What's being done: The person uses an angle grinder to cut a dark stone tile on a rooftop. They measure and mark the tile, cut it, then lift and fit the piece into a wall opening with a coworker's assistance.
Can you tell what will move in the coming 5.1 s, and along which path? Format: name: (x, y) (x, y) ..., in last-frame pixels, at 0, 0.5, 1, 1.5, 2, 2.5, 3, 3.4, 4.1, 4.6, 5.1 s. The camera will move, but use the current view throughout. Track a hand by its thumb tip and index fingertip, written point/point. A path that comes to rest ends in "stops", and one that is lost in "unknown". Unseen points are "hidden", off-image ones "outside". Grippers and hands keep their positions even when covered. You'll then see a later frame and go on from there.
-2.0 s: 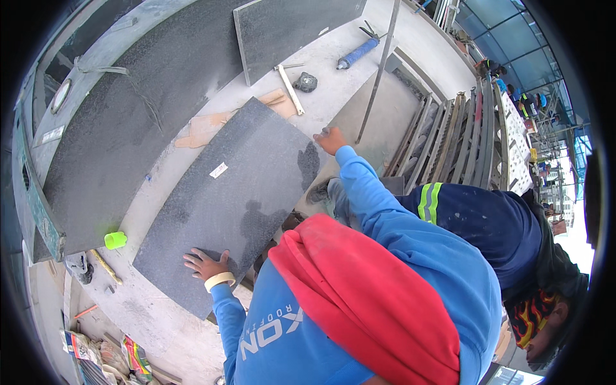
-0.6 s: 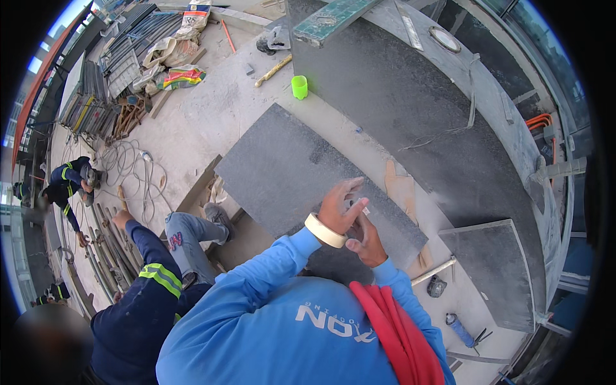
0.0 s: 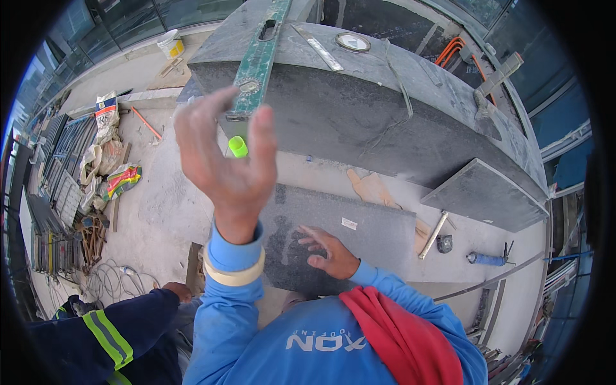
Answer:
long green spirit level: (269, 24) (295, 36) (203, 175) (218, 164) (298, 208) (313, 215) (316, 201) (344, 206) (330, 202) stops
worn knife with taped handle: hidden (448, 85) (403, 125) (326, 192) (360, 254) (381, 239) (383, 223) (407, 226) stops
left hand: (259, 112)/(230, 101) (268, 94)/(252, 114) (296, 288)/(267, 283) (323, 264)/(300, 262) (308, 271)/(308, 261) (264, 202)/(242, 209) (268, 195)/(252, 194) (259, 190)/(244, 194) (264, 190)/(249, 195) stops
right hand: (306, 261)/(302, 230) (370, 131)/(374, 109) (308, 47)/(311, 44) (312, 213)/(310, 171) (360, 252)/(354, 217) (390, 240)/(378, 216) (395, 237)/(388, 209) (415, 238)/(413, 214) stops

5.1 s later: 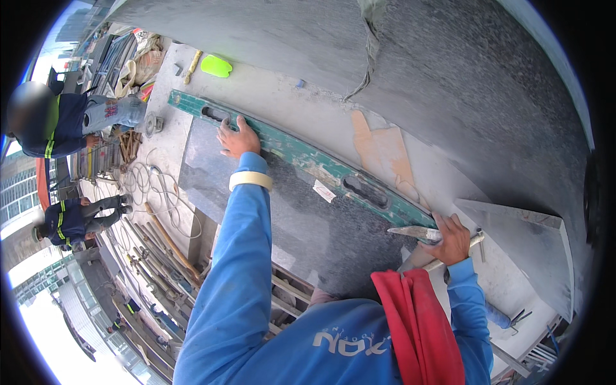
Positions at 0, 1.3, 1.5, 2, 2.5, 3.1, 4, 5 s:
long green spirit level: (296, 152) (306, 159) (307, 158) (296, 151) (282, 142) (306, 149) (297, 149) (311, 152)
worn knife with taped handle: (417, 232) (414, 231) (414, 231) (330, 135) (345, 150) (361, 166) hidden hidden
right hand: (425, 243)/(436, 212) (422, 244)/(436, 212) (422, 245)/(436, 212) (351, 153)/(340, 132) (217, 95)/(216, 94) (393, 175)/(370, 161) (261, 110)/(246, 99) (498, 268)/(477, 248)

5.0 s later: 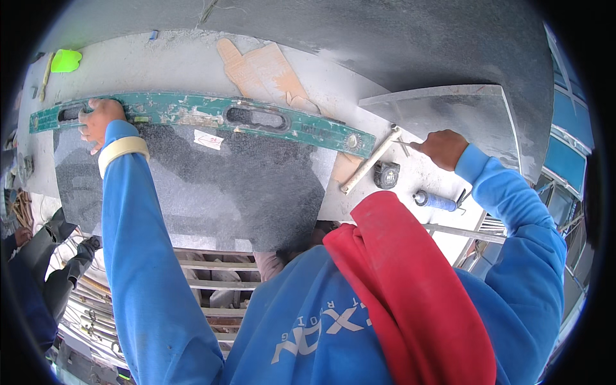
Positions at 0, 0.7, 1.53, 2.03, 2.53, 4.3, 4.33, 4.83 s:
long green spirit level: (178, 109) (134, 124) hidden hidden hidden hidden hidden hidden
worn knife with taped handle: hidden (309, 116) (548, 152) (563, 152) hidden hidden hidden hidden
right hand: (429, 151)/(398, 139) (327, 150)/(332, 119) (527, 177)/(555, 170) (555, 187)/(580, 154) unknown

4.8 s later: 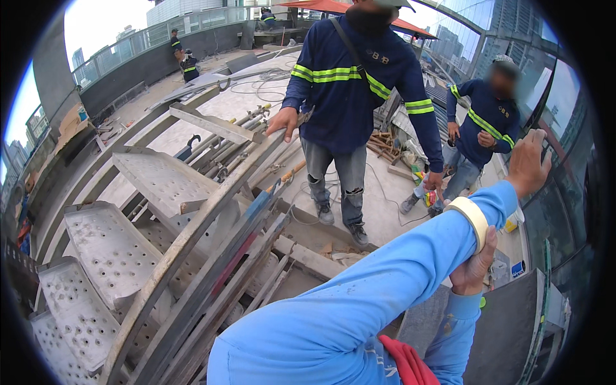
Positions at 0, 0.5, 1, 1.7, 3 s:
left hand: (547, 157)/(542, 143) (424, 235)/(429, 226) (338, 85)/(334, 64) (323, 251)/(324, 242) (373, 263)/(375, 255)
right hand: (497, 226)/(468, 209) (400, 304)/(416, 295) (395, 356)/(416, 347) (389, 341)/(407, 326) (401, 370)/(416, 364)

